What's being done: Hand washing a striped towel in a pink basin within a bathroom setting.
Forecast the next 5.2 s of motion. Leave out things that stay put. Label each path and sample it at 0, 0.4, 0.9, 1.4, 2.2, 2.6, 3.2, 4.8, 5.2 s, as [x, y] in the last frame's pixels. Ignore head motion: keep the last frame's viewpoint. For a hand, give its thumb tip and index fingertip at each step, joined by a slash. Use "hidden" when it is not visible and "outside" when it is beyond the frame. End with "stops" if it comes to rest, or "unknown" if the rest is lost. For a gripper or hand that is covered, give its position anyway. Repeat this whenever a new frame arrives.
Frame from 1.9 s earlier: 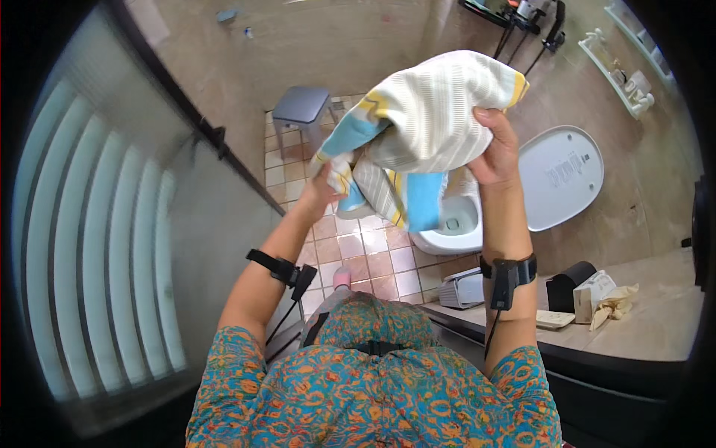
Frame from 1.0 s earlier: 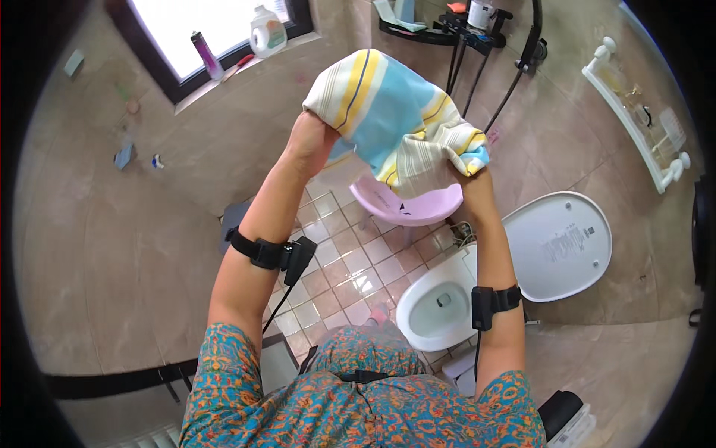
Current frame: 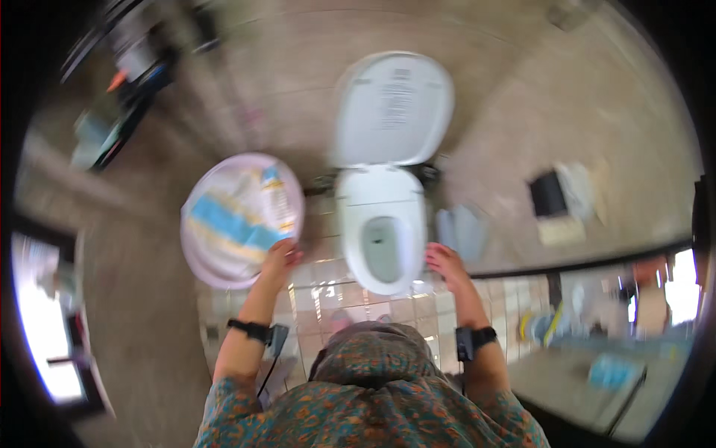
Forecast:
green and white striped towel: hidden hidden [620, 240] [620, 240] [627, 218] [619, 211] [616, 210] [600, 208] [590, 207]
mirrored cabinet door: hidden hidden hidden [642, 146] [642, 146] [642, 146] [642, 146] [642, 146] [631, 126]
left hand: [290, 243]/[293, 240] [460, 276]/[458, 277] [568, 317]/[563, 315] [593, 253]/[588, 234] [589, 207]/[588, 205] [595, 225]/[593, 222] [598, 223]/[574, 215] [595, 230]/[589, 223] [592, 236]/[588, 231]
right hand: [431, 251]/[427, 246] [507, 298]/[502, 292] [579, 328]/[574, 323] [595, 316]/[591, 311] [598, 239]/[592, 237] [591, 206]/[576, 207] [583, 214]/[579, 210] [604, 126]/[595, 119] [607, 126]/[602, 119]

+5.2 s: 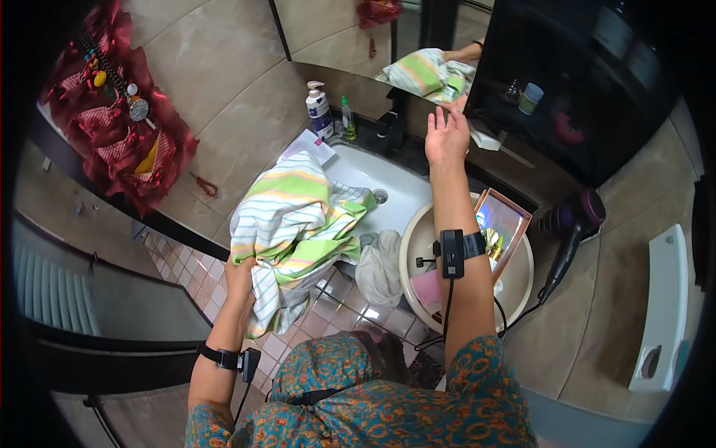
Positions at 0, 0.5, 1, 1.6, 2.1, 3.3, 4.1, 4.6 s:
green and white striped towel: [296, 233] [289, 239] [288, 259] [264, 281] [241, 294] [162, 338] [108, 249] [114, 190]
mirrored cabinet door: [383, 45] [357, 78] [216, 94] [193, 95] [193, 95] [193, 95] hidden hidden
left hand: [255, 262]/[253, 249] [258, 271]/[254, 258] [256, 276]/[253, 261] [227, 319]/[224, 305] [209, 336]/[205, 320] [147, 366]/[142, 354] [102, 265]/[101, 260] [103, 192]/[103, 185]
right hand: [454, 108]/[457, 103] [357, 181]/[372, 167] [255, 220]/[253, 194] [320, 202]/[328, 194] [254, 203]/[258, 184] [182, 307]/[184, 313] [119, 232]/[121, 224] [127, 183]/[128, 169]

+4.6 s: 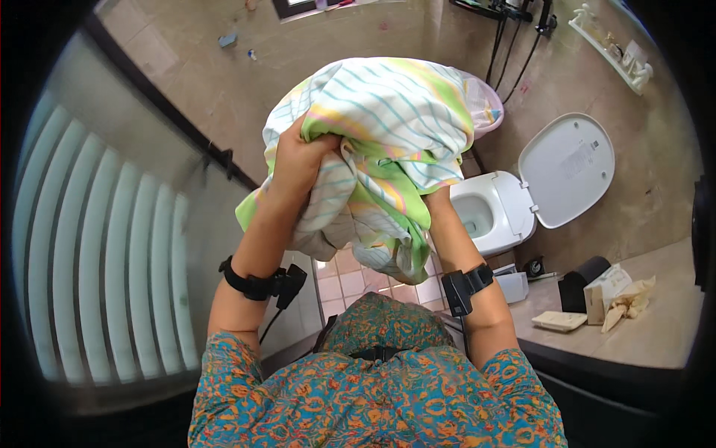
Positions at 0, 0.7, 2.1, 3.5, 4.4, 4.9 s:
green and white striped towel: [367, 157] [431, 26] [450, 112] [459, 90] stops
black handheld shower head: [546, 11] [546, 11] [546, 11] [546, 11] [568, 8] outside
left hand: [336, 142]/[341, 115] outside [407, 95]/[402, 98] [428, 84]/[428, 86] [411, 65]/[412, 68] [423, 61]/[424, 64]
right hand: [395, 153]/[413, 124] [463, 11]/outside [453, 155]/[453, 160] [478, 82]/[480, 84] [555, 22]/[566, 33] [573, 8]/[583, 17]

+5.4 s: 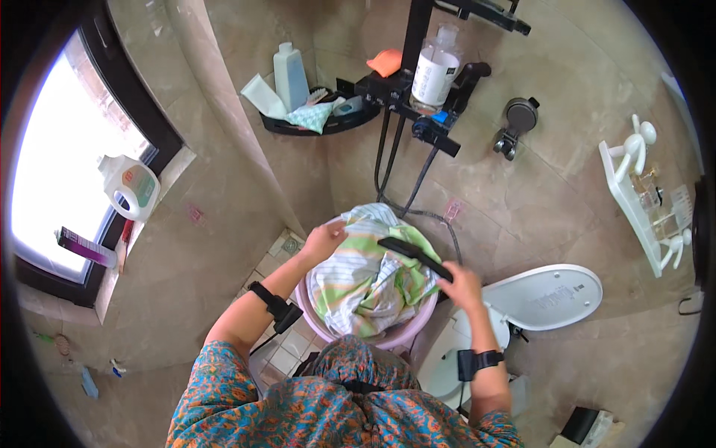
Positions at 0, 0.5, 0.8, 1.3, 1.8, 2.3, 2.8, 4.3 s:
green and white striped towel: [369, 274] [369, 274] [369, 274] [369, 274] [369, 274] [365, 273] [356, 274] [366, 247]
black handheld shower head: [414, 254] [393, 262] [393, 262] [393, 261] [393, 249] [395, 242] [398, 230] [371, 273]
left hand: [344, 234]/[343, 223] [387, 147]/[373, 105] [386, 147]/[372, 105] [388, 144]/[373, 103] [361, 215]/[348, 193] [336, 279]/[330, 263] [316, 298]/[313, 290] [309, 233]/[308, 240]
right hand: [439, 280]/[446, 263] [406, 291]/[414, 277] [407, 293]/[415, 278] [408, 292]/[415, 277] [411, 285]/[419, 269] [408, 278]/[417, 262] [408, 268]/[416, 253] [382, 301]/[384, 281]

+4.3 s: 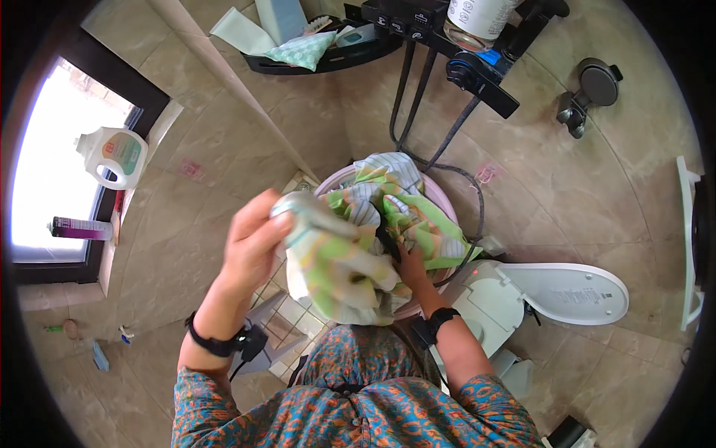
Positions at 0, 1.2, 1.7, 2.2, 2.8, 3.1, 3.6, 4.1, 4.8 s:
green and white striped towel: [364, 246] [377, 237] [376, 234] [373, 235] [375, 233] [374, 235] [378, 239] stops
left hand: [287, 218]/[289, 223] [356, 284]/[359, 248] [350, 283]/[344, 247] [345, 276]/[340, 250] [307, 302]/[305, 287] [286, 302]/[285, 289] [269, 291]/[270, 279] [285, 312]/[291, 302] [281, 313]/[289, 300]
right hand: [396, 264]/[400, 242] [388, 263]/[397, 236] [384, 254]/[392, 231] [384, 252]/[391, 229] [381, 283]/[370, 269] [377, 289]/[375, 270] [401, 360]/[409, 348] [414, 389]/[423, 379] [435, 364]/[437, 350]

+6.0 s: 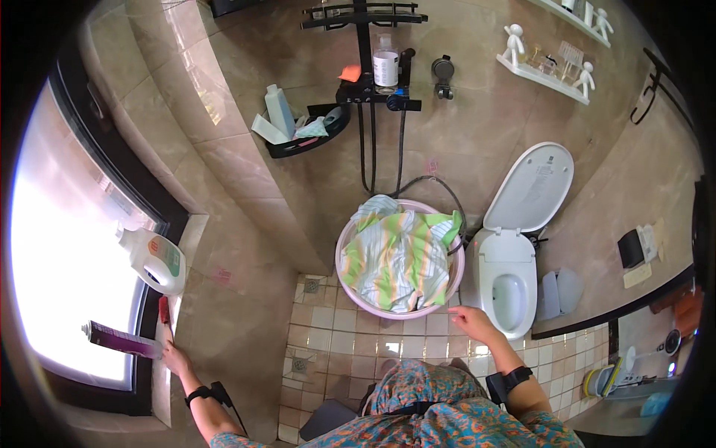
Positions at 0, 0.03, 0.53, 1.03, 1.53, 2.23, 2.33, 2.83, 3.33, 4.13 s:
wooden brush with red bristles: [166, 321] [165, 322] [210, 323] [408, 271] [445, 265] [430, 252] [433, 254] stops
left hand: [176, 348]/[166, 340] [174, 349]/[165, 342] [213, 350]/[210, 347] [387, 300]/[393, 301] [374, 297]/[372, 288] [340, 312]/[343, 314] [341, 298]/[342, 297] [384, 117]/[358, 103] [390, 66]/[366, 42] [389, 59]/[368, 48]
right hand: [454, 320]/[451, 311] [454, 320]/[451, 312] [425, 316]/[421, 306] [389, 303]/[387, 305] [448, 285]/[448, 285] [444, 262]/[446, 258] [443, 271]/[442, 269] [471, 268]/[466, 267] [493, 273]/[489, 273] [457, 234]/[450, 233]

